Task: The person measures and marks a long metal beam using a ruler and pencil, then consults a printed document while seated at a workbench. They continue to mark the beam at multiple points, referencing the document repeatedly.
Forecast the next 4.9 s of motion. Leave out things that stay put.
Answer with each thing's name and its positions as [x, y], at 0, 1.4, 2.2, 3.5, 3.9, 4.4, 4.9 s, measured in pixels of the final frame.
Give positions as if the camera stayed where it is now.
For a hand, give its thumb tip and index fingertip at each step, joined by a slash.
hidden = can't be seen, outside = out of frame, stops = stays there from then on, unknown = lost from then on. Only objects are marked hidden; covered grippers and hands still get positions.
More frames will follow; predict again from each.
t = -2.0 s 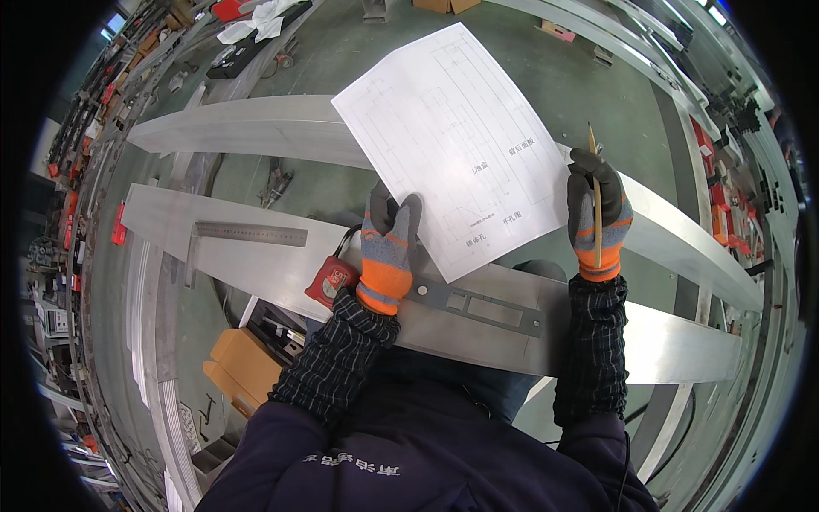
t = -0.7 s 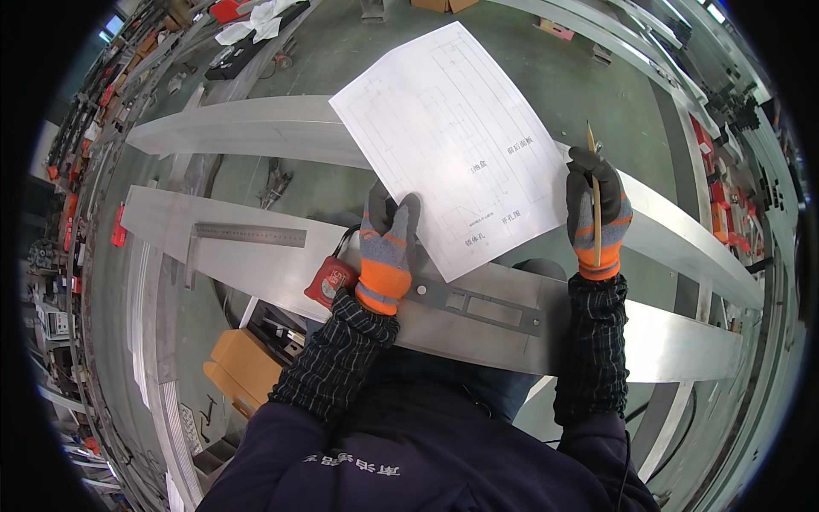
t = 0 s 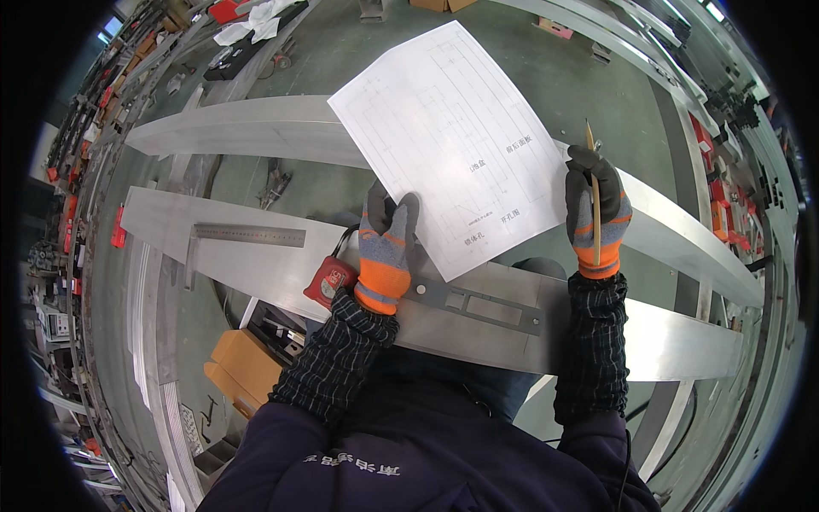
left hand: [410, 210]/[407, 187] [410, 214]/[401, 188] [408, 220]/[403, 189] [406, 208]/[390, 184] [407, 204]/[399, 184] stops

